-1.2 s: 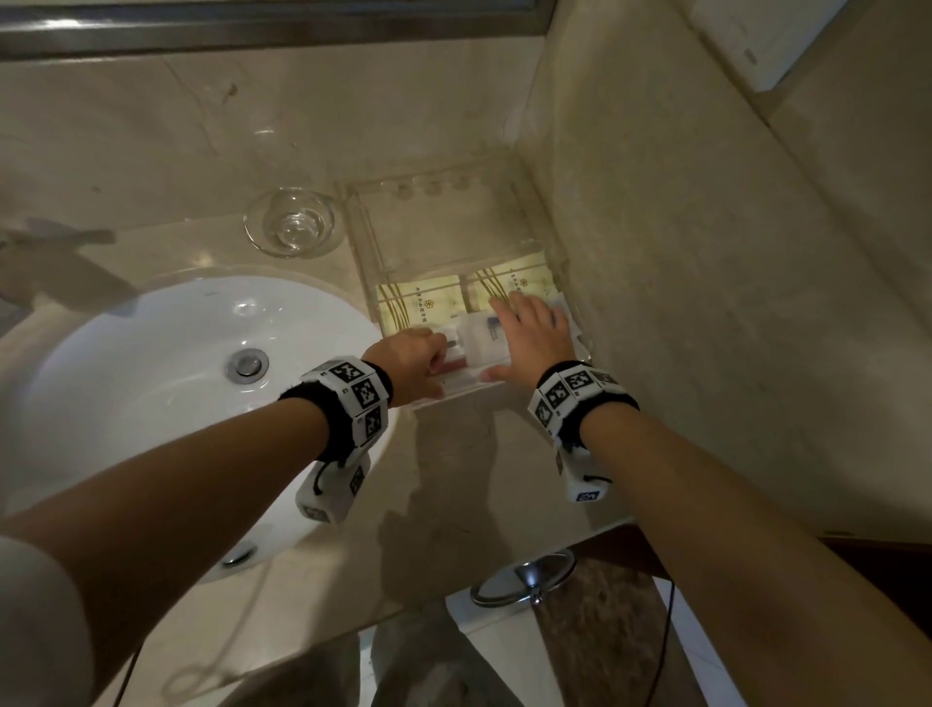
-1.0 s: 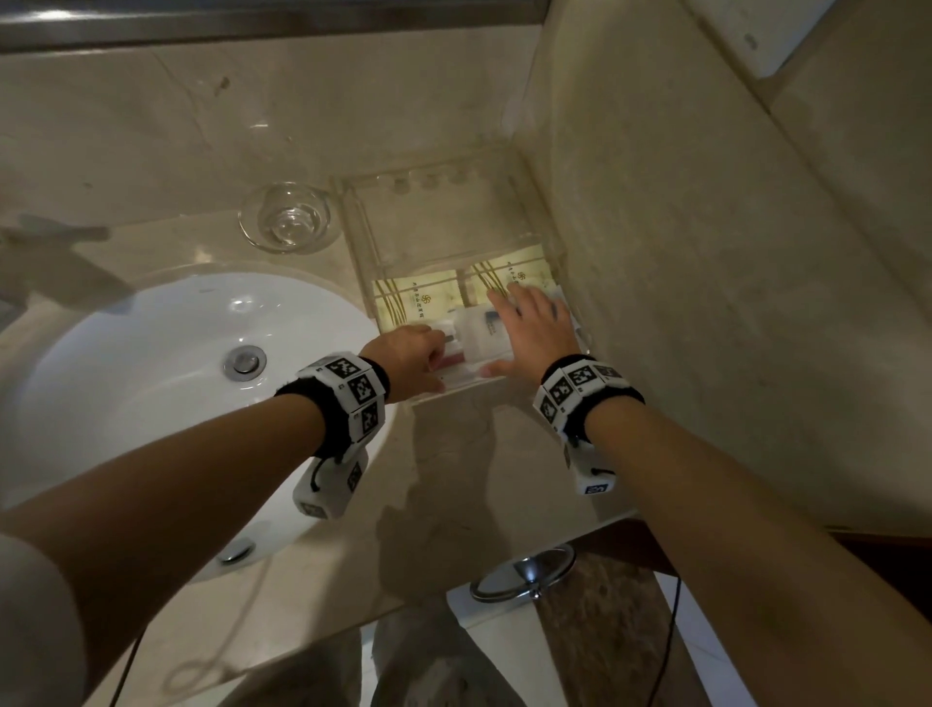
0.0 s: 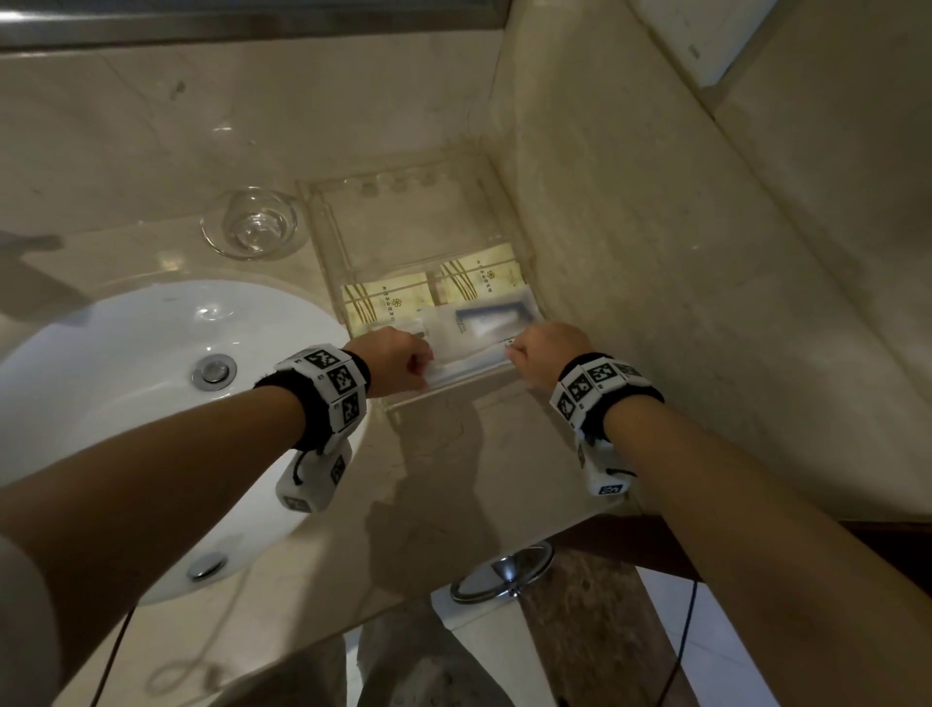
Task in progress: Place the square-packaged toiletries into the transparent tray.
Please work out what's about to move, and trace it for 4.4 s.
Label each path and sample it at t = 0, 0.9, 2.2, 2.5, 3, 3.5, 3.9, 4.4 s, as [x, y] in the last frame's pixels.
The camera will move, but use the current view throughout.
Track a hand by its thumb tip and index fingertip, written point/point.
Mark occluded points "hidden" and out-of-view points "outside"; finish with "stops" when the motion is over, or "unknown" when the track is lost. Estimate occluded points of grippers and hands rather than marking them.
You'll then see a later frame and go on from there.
transparent drawer tray: [444, 327] [444, 327] [444, 327] [444, 327] [443, 325] [434, 291] [420, 253] [413, 227]
long translucent toiletry packet: [469, 325] [465, 323] [460, 328] [459, 329] [433, 238] stops
left hand: [423, 375]/[416, 372] [401, 356]/[400, 328] [416, 368]/[419, 354] [421, 341]/[419, 324] [419, 408]/[415, 303] [402, 367]/[395, 278] [385, 318]/[386, 255] [347, 315]/[375, 282]
right hand: [511, 339]/[525, 361] [453, 335]/[439, 293] [451, 309]/[440, 303] [445, 310]/[438, 286] [466, 390]/[438, 295] [465, 342]/[460, 257] [456, 302]/[455, 248] [461, 263]/[448, 241]

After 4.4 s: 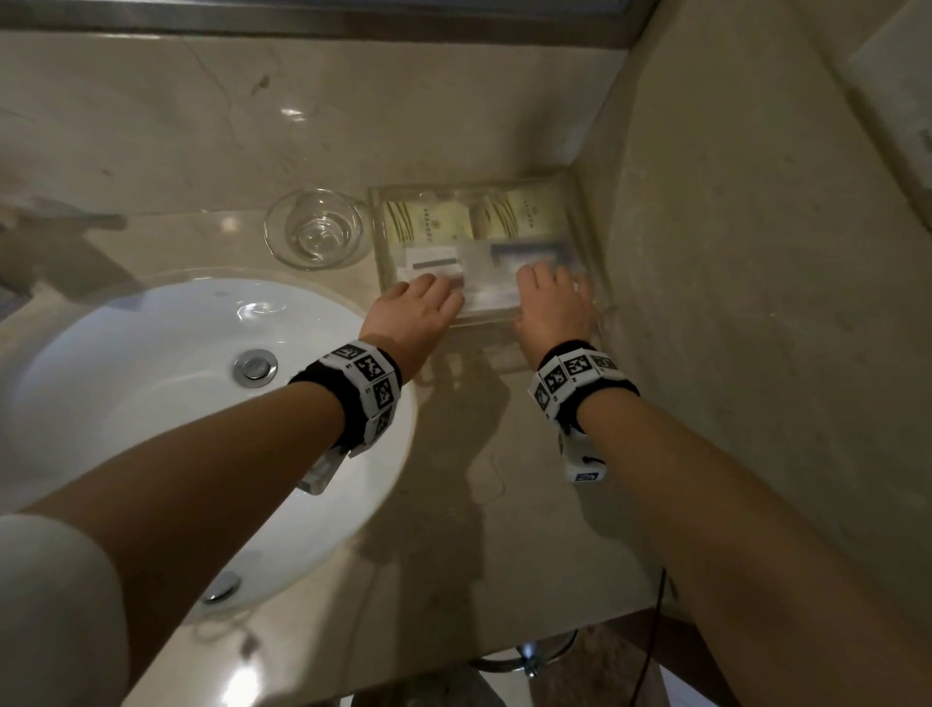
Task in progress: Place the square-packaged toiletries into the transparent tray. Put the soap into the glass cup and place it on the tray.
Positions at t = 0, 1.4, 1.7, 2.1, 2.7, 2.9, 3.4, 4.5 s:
small white soap: hidden hidden hidden outside [26, 172] [247, 219] [311, 233] [396, 227]
round clear glass cup: [317, 229] [317, 229] [317, 229] [317, 229] [317, 229] [317, 229] [317, 229] [411, 226]
left hand: [400, 346]/[436, 313] outside outside outside [36, 185]/[10, 142] [251, 236]/[234, 198] [319, 249]/[302, 213] [361, 235]/[375, 232]
right hand: [532, 304]/[522, 277] [220, 269]/[261, 268] [230, 261]/[266, 214] [240, 265]/[267, 224] [310, 247]/[315, 225] [380, 266]/[389, 238] [446, 289]/[452, 256] [448, 223]/[442, 238]

